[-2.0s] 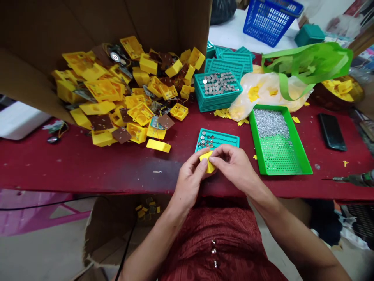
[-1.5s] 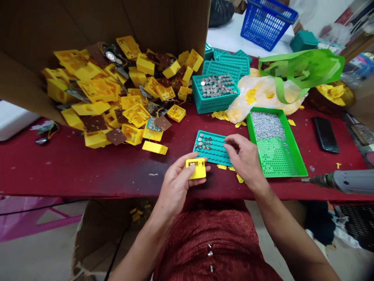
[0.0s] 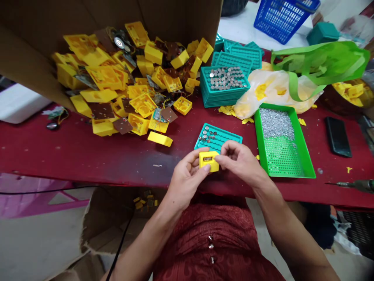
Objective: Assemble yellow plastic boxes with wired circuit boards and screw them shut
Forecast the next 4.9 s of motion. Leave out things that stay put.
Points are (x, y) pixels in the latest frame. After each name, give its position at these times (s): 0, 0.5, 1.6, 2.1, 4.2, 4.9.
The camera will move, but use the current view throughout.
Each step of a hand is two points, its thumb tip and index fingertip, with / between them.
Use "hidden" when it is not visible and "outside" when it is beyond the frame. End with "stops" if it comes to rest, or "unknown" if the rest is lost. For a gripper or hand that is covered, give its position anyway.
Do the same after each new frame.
yellow plastic box: (209, 162) (216, 167) (212, 160) (218, 161) (236, 172) (250, 169)
gray electric screwdriver: (363, 186) (363, 186) (363, 186) (363, 186) hidden outside
small yellow battery cover: hidden hidden (235, 157) (220, 160) (237, 168) (250, 166)
left hand: (215, 165)/(210, 151) (220, 168)/(217, 155) (217, 162)/(211, 149) (223, 165)/(218, 149) (242, 173)/(235, 159) (258, 169)/(249, 158)
right hand: (213, 156)/(225, 157) (224, 161)/(225, 165) (235, 158)/(227, 155) (225, 160)/(226, 160) unknown

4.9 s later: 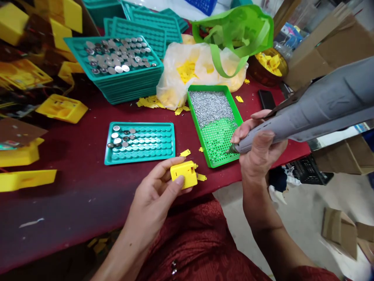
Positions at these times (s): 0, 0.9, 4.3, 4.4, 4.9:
yellow plastic box: (26, 180) (26, 180) (26, 180) (26, 180) outside
gray electric screwdriver: (316, 111) (302, 119) hidden hidden (202, 251)
left hand: (189, 173)/(185, 159) (187, 170)/(183, 158) outside outside outside
right hand: (263, 129)/(252, 118) (263, 130)/(250, 113) outside outside outside/(38, 127)

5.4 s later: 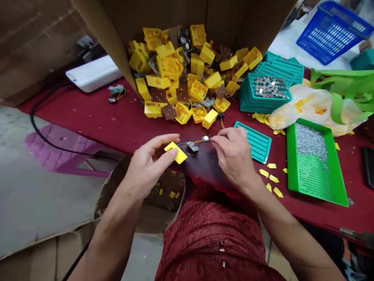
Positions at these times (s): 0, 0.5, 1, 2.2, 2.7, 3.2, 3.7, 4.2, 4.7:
yellow plastic box: (176, 152) (181, 169) (217, 201) (232, 196) (228, 192) (232, 202) (218, 191) (222, 197) (227, 197)
yellow plastic box: (225, 125) (226, 135) (228, 143) stops
wired circuit board with buzzer: (192, 147) (195, 157) (234, 180) (241, 175) (243, 176) (245, 180) (228, 206) (226, 216) (229, 214)
left hand: (181, 149)/(179, 138) (179, 167)/(184, 154) (213, 202)/(220, 188) (237, 207)/(232, 184) (240, 194)/(231, 184) (248, 205)/(237, 193) (226, 194)/(224, 182) (233, 200)/(232, 187) (235, 198)/(235, 185)
right hand: (217, 139)/(213, 140) (207, 148)/(205, 144) (250, 173)/(244, 166) (242, 194)/(236, 196) (247, 201)/(236, 199) (253, 181)/(241, 180) (236, 206)/(233, 207) (239, 216)/(231, 217) (241, 215)/(235, 217)

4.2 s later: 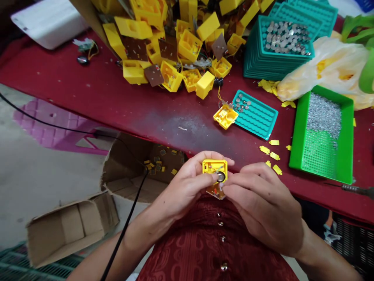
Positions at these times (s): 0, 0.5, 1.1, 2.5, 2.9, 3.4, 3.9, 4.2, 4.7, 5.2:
yellow plastic box: (214, 173) (220, 173) (222, 170) (225, 169) (225, 171) (230, 164) (253, 157) (266, 156) (277, 156) (278, 154)
gray electric screwdriver: (361, 190) (361, 190) (361, 190) (361, 190) (361, 190) (361, 190) outside outside outside outside
wired circuit board with buzzer: (216, 191) (220, 189) (223, 178) (225, 174) (225, 172) (230, 165) (253, 158) (266, 157) (277, 156) (278, 155)
left hand: (226, 176)/(226, 162) (228, 174)/(230, 161) (222, 169)/(228, 155) (237, 185)/(235, 155) (232, 172)/(233, 154) (237, 164)/(235, 148) (267, 157)/(256, 142) (282, 157)/(265, 142) (296, 157)/(275, 143) (295, 156)/(277, 142)
right hand: (231, 192)/(223, 193) (234, 191)/(226, 193) (238, 176)/(228, 181) (237, 173)/(229, 181) (237, 167)/(226, 166) (247, 167)/(242, 166) unknown

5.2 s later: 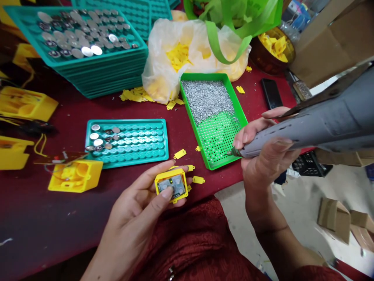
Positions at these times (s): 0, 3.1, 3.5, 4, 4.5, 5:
yellow plastic box: (171, 186) (150, 208) (109, 211) (76, 220) (47, 230) (65, 220)
wired circuit board with buzzer: (172, 187) (152, 210) (105, 213) hidden hidden hidden
left hand: (181, 183)/(175, 161) (149, 208)/(158, 185) (122, 215)/(131, 182) (50, 220)/(89, 182) (20, 229)/(69, 195) (41, 219)/(90, 187)

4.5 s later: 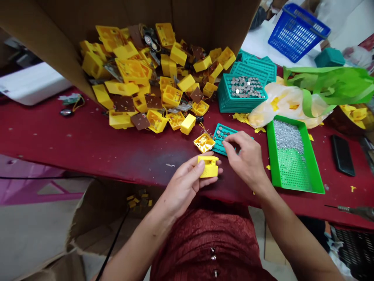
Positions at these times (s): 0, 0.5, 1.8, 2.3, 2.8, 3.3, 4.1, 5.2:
yellow plastic box: (208, 166) (214, 166) (210, 170) (209, 166) (215, 162) (219, 164) (231, 171) (234, 173)
small yellow battery cover: hidden hidden hidden hidden hidden hidden (251, 172) (242, 169)
left hand: (209, 159)/(216, 155) (215, 160)/(219, 156) (216, 164)/(214, 158) (212, 161)/(210, 153) (222, 165)/(215, 151) (226, 173)/(222, 155) (239, 174)/(233, 162) (242, 177)/(236, 164)
right hand: (224, 144)/(221, 147) (223, 162)/(216, 164) (239, 138)/(235, 138) (229, 142)/(227, 143) (227, 153)/(226, 154) (223, 165)/(228, 164) (256, 174)/(251, 174) (246, 168)/(246, 170)

